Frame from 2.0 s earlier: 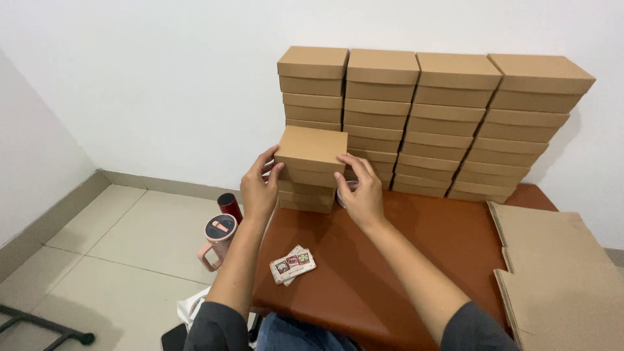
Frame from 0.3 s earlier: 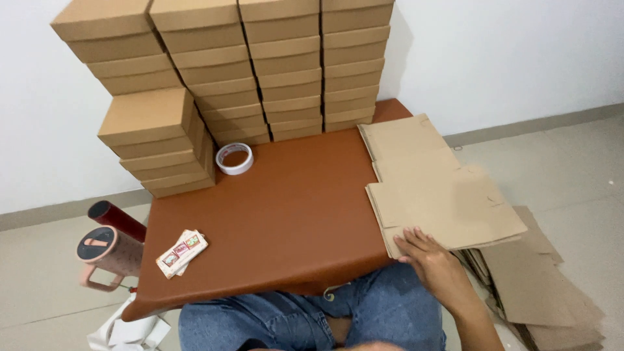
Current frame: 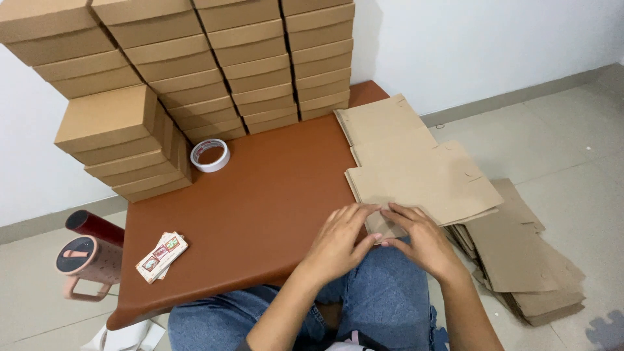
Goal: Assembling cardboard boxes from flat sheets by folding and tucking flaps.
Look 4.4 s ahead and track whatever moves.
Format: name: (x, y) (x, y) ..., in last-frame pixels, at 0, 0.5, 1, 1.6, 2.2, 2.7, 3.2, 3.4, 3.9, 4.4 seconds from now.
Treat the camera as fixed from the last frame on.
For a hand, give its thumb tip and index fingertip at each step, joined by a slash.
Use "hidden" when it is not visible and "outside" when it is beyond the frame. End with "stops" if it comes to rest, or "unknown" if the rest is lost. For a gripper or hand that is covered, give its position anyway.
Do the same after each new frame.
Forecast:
die-cut cardboard box sheet: (408, 168) (411, 169) (409, 169) (411, 167) (394, 177) (273, 215) (263, 213) (263, 210) (266, 215) (267, 218)
left hand: (374, 241)/(378, 210) (380, 246)/(376, 212) (383, 241)/(378, 208) (382, 214)/(384, 209) (332, 225)/(350, 208) (231, 291)/(237, 282) (221, 265)/(214, 244) (218, 274)/(215, 246) (246, 290)/(218, 251) (212, 259)/(205, 269)
right hand: (386, 245)/(384, 217) (420, 239)/(414, 209) (432, 236)/(418, 202) (438, 211)/(428, 205) (421, 207)/(417, 188) (306, 266)/(302, 254) (288, 261)/(286, 233) (245, 287)/(245, 246) (295, 281)/(291, 229) (330, 228)/(335, 199)

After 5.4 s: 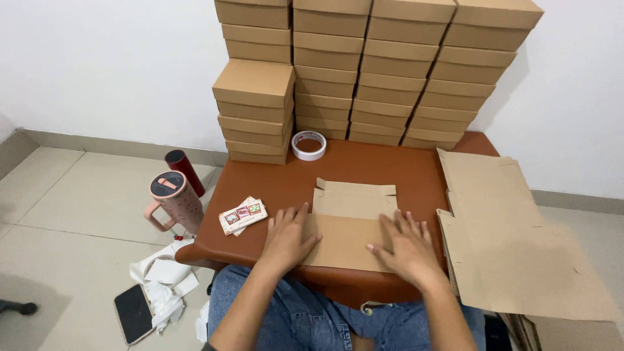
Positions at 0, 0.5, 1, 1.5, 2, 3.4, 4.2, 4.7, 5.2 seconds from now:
die-cut cardboard box sheet: (353, 228) (362, 215) (353, 250) (346, 228) (353, 225) (341, 233) (347, 231) (347, 234) (320, 222)
left hand: (313, 239)/(304, 205) (322, 223)/(313, 206) (307, 263)/(314, 252) (319, 231)/(299, 213) (316, 230)/(301, 205) (315, 225)/(313, 206) (314, 225)/(314, 195) (301, 199)/(300, 196) (257, 199)/(256, 199)
right hand: (369, 247)/(377, 219) (400, 225)/(405, 221) (397, 269)/(388, 253) (386, 243)/(382, 222) (343, 235)/(334, 223) (370, 221)/(358, 204) (407, 249)/(406, 227) (452, 277)/(456, 249) (329, 306)/(300, 264)

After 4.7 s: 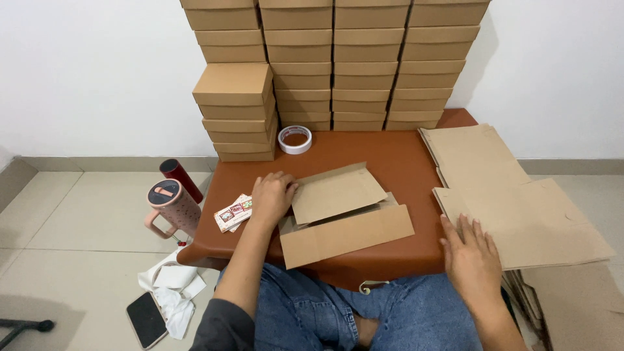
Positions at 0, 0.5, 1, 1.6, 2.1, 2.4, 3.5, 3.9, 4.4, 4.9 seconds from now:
die-cut cardboard box sheet: (341, 214) (310, 203) (309, 218) (308, 217) (312, 212) (331, 206) (334, 202) (345, 200) (356, 203) (352, 211)
left hand: (294, 186)/(292, 184) (247, 187)/(246, 187) (211, 240)/(207, 236) (377, 280)/(370, 245) (335, 248)/(337, 248) (354, 239)/(356, 241) (318, 235)/(320, 220) (325, 215)/(332, 210) (343, 217)/(329, 192) (367, 236)/(349, 207)
right hand: (444, 244)/(447, 217) (328, 283)/(295, 244) (399, 260)/(387, 251) (400, 254)/(390, 240) (381, 264)/(382, 243) (405, 263)/(412, 247) (408, 264)/(395, 243) (425, 269)/(402, 249) (364, 286)/(356, 274) (414, 261)/(437, 234)

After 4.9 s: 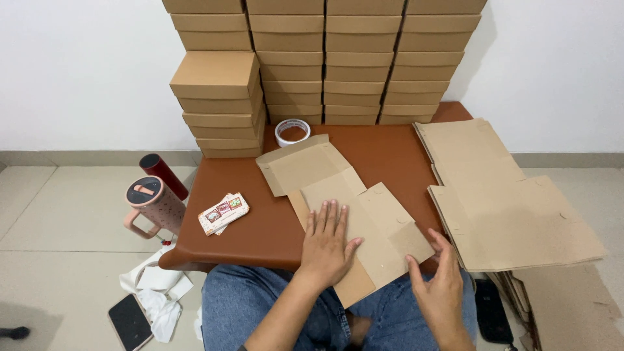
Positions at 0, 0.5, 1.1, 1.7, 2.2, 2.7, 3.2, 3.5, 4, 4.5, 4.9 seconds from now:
left hand: (358, 237)/(340, 207) (355, 238)/(343, 207) (363, 245)/(337, 198) (354, 231)/(344, 203) (358, 235)/(345, 203) (344, 211)/(330, 189) (341, 211)/(325, 187) (343, 221)/(306, 164) (348, 190)/(322, 158) (309, 170)/(324, 160) (284, 182)/(287, 179)
right hand: (407, 262)/(430, 234) (384, 261)/(373, 238) (380, 256)/(381, 232) (360, 225)/(372, 201) (358, 215)/(369, 193) (357, 202)/(364, 183) (357, 200)/(368, 179) (356, 199)/(381, 166) (346, 164)/(357, 158) (358, 206)/(370, 177) (419, 217)/(408, 198)

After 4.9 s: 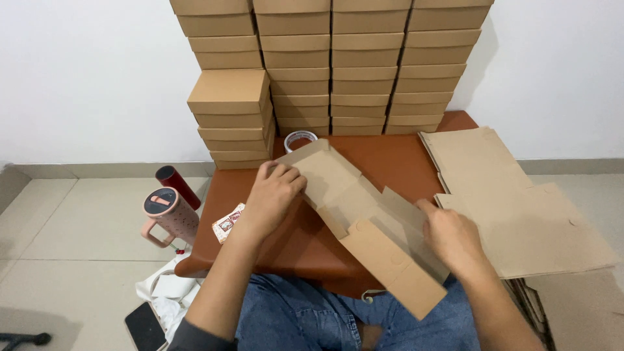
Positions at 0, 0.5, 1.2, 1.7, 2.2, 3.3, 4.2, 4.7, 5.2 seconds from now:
die-cut cardboard box sheet: (363, 222) (326, 212) (325, 212) (320, 210) (321, 210) (320, 214) (321, 212) (330, 213) (367, 216)
left hand: (296, 190)/(300, 188) (317, 245)/(315, 221) (375, 245)/(375, 251) (373, 247)/(370, 258) (376, 246)/(373, 257) (373, 252)/(371, 264) (376, 248)/(373, 257) (381, 253)/(373, 252) (383, 260)/(389, 268)
right hand: (429, 225)/(418, 206) (414, 219)/(414, 201) (394, 243)/(390, 240) (389, 239)/(388, 245) (388, 239)/(387, 243) (386, 241)/(384, 245) (389, 245)/(385, 247) (393, 249)/(388, 252) (456, 241)/(455, 243)

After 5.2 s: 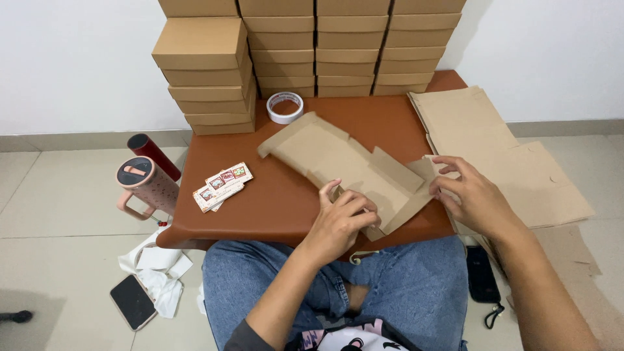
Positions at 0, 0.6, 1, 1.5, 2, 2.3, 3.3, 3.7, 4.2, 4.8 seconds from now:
die-cut cardboard box sheet: (349, 175) (358, 164) (353, 168) (350, 166) (359, 166) (363, 164) (361, 163) (360, 162) stops
left hand: (365, 219)/(371, 226) (369, 242)/(359, 200) (354, 245)/(349, 243) (365, 244)/(360, 230) (344, 219)/(340, 217) (340, 212)/(335, 213) (333, 209)/(332, 210) (333, 207)/(332, 208) (336, 229)/(337, 211) (335, 219)/(328, 216)
right hand: (438, 197)/(437, 199) (396, 222)/(362, 205) (393, 225)/(381, 221) (390, 226)/(381, 220) (376, 225)/(371, 225) (351, 217)/(352, 222) (342, 221)/(347, 228) (341, 219)/(346, 224) (355, 214)/(348, 209) (339, 205)/(338, 211)

